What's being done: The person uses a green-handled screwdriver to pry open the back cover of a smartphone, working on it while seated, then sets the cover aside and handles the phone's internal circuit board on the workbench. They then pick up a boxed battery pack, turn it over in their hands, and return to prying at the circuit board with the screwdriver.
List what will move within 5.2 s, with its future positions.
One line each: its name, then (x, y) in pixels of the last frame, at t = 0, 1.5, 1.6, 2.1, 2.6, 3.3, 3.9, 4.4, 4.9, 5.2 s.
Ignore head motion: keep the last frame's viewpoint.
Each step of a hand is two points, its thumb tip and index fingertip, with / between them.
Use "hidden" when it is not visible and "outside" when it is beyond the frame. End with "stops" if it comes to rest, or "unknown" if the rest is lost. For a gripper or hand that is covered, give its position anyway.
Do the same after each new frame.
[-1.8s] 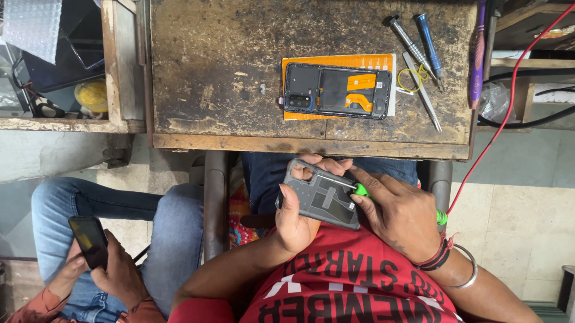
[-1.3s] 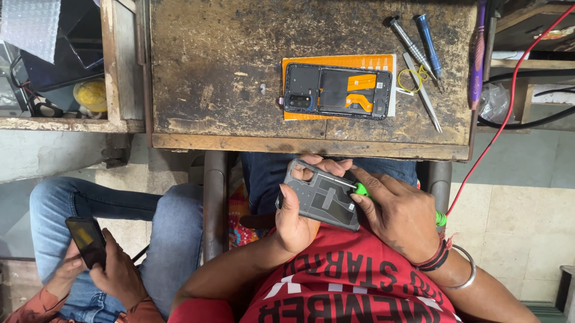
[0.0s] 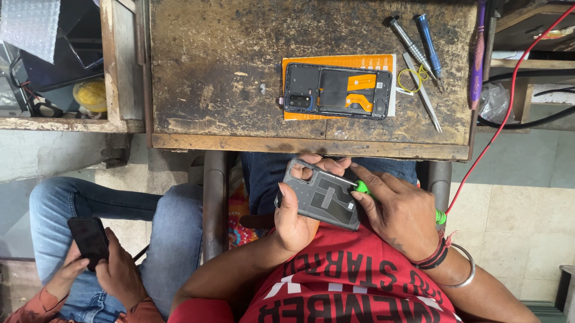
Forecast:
dark grey phone back cover: (322, 194) (321, 192) (320, 190) (324, 195) (323, 201) (328, 204) stops
green-handled corded screwdriver: (363, 188) (368, 188) (369, 188) (374, 186) (381, 184) (384, 183) stops
left hand: (279, 187)/(318, 159) (281, 176)/(321, 154) (285, 167)/(323, 147) (318, 169)/(332, 147) (323, 175)/(339, 156) (328, 179)/(344, 157) (327, 180)/(345, 163) (327, 185)/(346, 165) (325, 181)/(342, 160) (325, 182)/(342, 160)
right hand: (353, 193)/(355, 166) (356, 195)/(357, 165) (357, 195)/(358, 164) (362, 194)/(363, 163) (369, 190)/(372, 158) (372, 191)/(373, 159) stops

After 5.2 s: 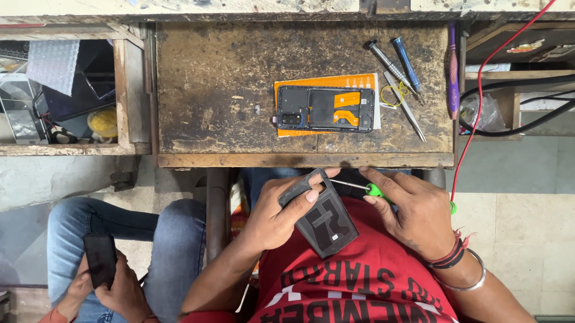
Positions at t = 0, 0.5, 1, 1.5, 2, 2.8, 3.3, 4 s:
dark grey phone back cover: (319, 213) (319, 213) (319, 212) (320, 214) (322, 214) (341, 180) (330, 191) (284, 84)
green-handled corded screwdriver: (375, 191) (375, 192) (373, 193) (374, 192) (373, 188) (410, 172) (383, 189) (395, 109)
left hand: (316, 192)/(331, 170) (315, 191)/(331, 170) (316, 189)/(331, 169) (318, 191)/(333, 169) (321, 191)/(335, 172) (325, 202)/(327, 182) (320, 209)/(323, 163) (304, 90)/(329, 68)
right hand: (365, 197)/(365, 167) (366, 198)/(364, 167) (364, 199)/(364, 169) (364, 197)/(363, 168) (363, 192)/(364, 163) (382, 174)/(389, 176) (360, 196)/(363, 197) (381, 117)/(395, 97)

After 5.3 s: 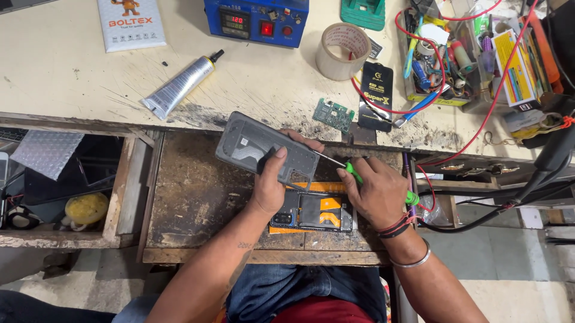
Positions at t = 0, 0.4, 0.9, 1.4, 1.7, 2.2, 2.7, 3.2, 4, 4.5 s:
dark grey phone back cover: (268, 151) (264, 150) (265, 148) (278, 151) (284, 153) (291, 156) (299, 163) (307, 170) (317, 180) (320, 182)
green-handled corded screwdriver: (354, 172) (355, 172) (354, 172) (357, 173) (358, 173) (358, 173) (359, 173) (363, 173) (369, 169) (372, 169)
left hand: (283, 150)/(300, 139) (278, 150)/(296, 138) (278, 149)/(299, 134) (294, 156)/(313, 138) (298, 160)/(317, 146) (307, 165)/(322, 156) (312, 171)/(326, 163) (320, 180)/(334, 173) (328, 192)/(340, 188) (329, 196)/(338, 191)
right hand: (340, 170)/(354, 166) (340, 171)/(355, 167) (340, 172)/(355, 168) (342, 172)/(357, 167) (343, 173)/(357, 168) (343, 172)/(358, 167) (344, 172)/(358, 165) (347, 171)/(361, 164) (354, 166)/(365, 161) (357, 163)/(368, 162)

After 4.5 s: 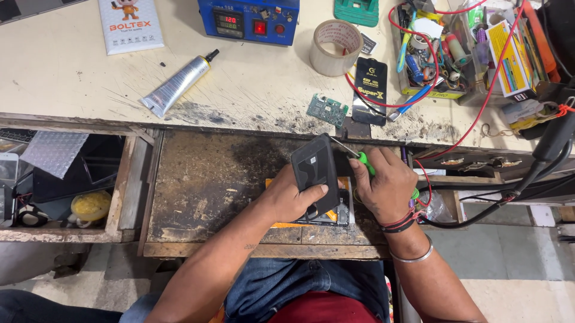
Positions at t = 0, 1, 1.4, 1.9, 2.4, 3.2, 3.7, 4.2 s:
right hand: (351, 157)/(362, 155) (347, 161)/(360, 157) (349, 159)/(360, 156) (347, 160)/(359, 159) (344, 162)/(356, 157) (346, 159)/(359, 158) (342, 164)/(354, 158) (348, 158)/(360, 156)

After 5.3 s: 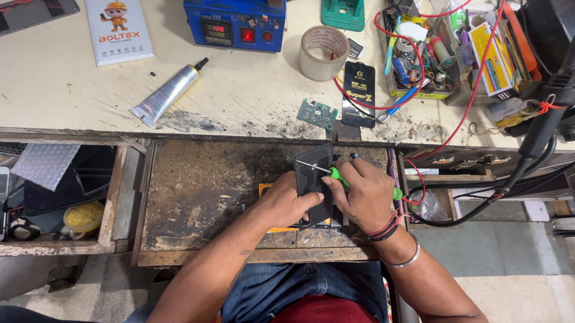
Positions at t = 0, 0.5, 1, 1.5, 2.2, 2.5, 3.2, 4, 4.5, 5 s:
dark grey phone back cover: (314, 184) (315, 185) (330, 179) (315, 171) (329, 173) (328, 172) (328, 171) (332, 170) (324, 173) (322, 177)
green-handled corded screwdriver: (339, 177) (361, 165) (381, 159) (361, 196) (383, 194) (381, 194) (381, 192) (383, 194) (372, 199) (371, 199)
left hand: (321, 196)/(321, 196) (326, 191)/(324, 195) (325, 193)/(323, 188) (301, 150)/(296, 123) (311, 171)/(311, 140) (309, 160)/(313, 146) (304, 158)/(304, 139) (308, 158)/(303, 149) (301, 157)/(297, 152) (283, 147)/(286, 143)
right hand: (321, 177)/(337, 169) (347, 162)/(355, 154) (357, 162)/(362, 155) (342, 201)/(353, 205) (358, 195)/(361, 197) (355, 195)/(359, 198) (356, 194)/(360, 199) (356, 195)/(360, 197) (349, 199)/(354, 198) (350, 203)/(352, 199)

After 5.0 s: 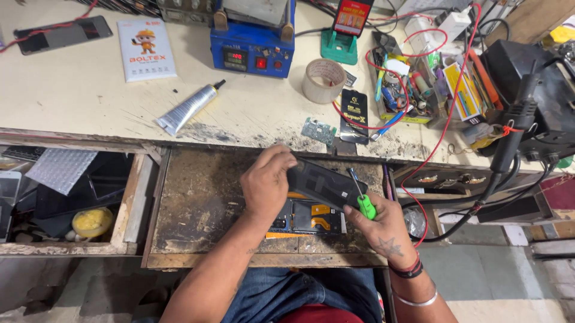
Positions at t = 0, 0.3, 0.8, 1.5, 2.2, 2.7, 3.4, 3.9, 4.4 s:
dark grey phone back cover: (323, 186) (333, 178) (338, 176) (337, 177) (324, 179) (318, 179) (315, 191) stops
green-handled corded screwdriver: (367, 207) (377, 205) (382, 207) (382, 207) (370, 204) (365, 190) (356, 188) stops
left hand: (290, 158)/(292, 154) (272, 155)/(274, 160) (268, 156)/(277, 145) (266, 143)/(236, 122) (306, 170)/(314, 148) (308, 169)/(313, 140) (308, 179)/(320, 155) (308, 181)/(321, 158) (307, 182)/(321, 160)
right hand: (348, 211)/(350, 208) (357, 206)/(357, 203) (361, 206)/(361, 201) (361, 207)/(361, 201) (349, 207)/(352, 208) (351, 187)/(363, 183) (343, 189)/(352, 178) stops

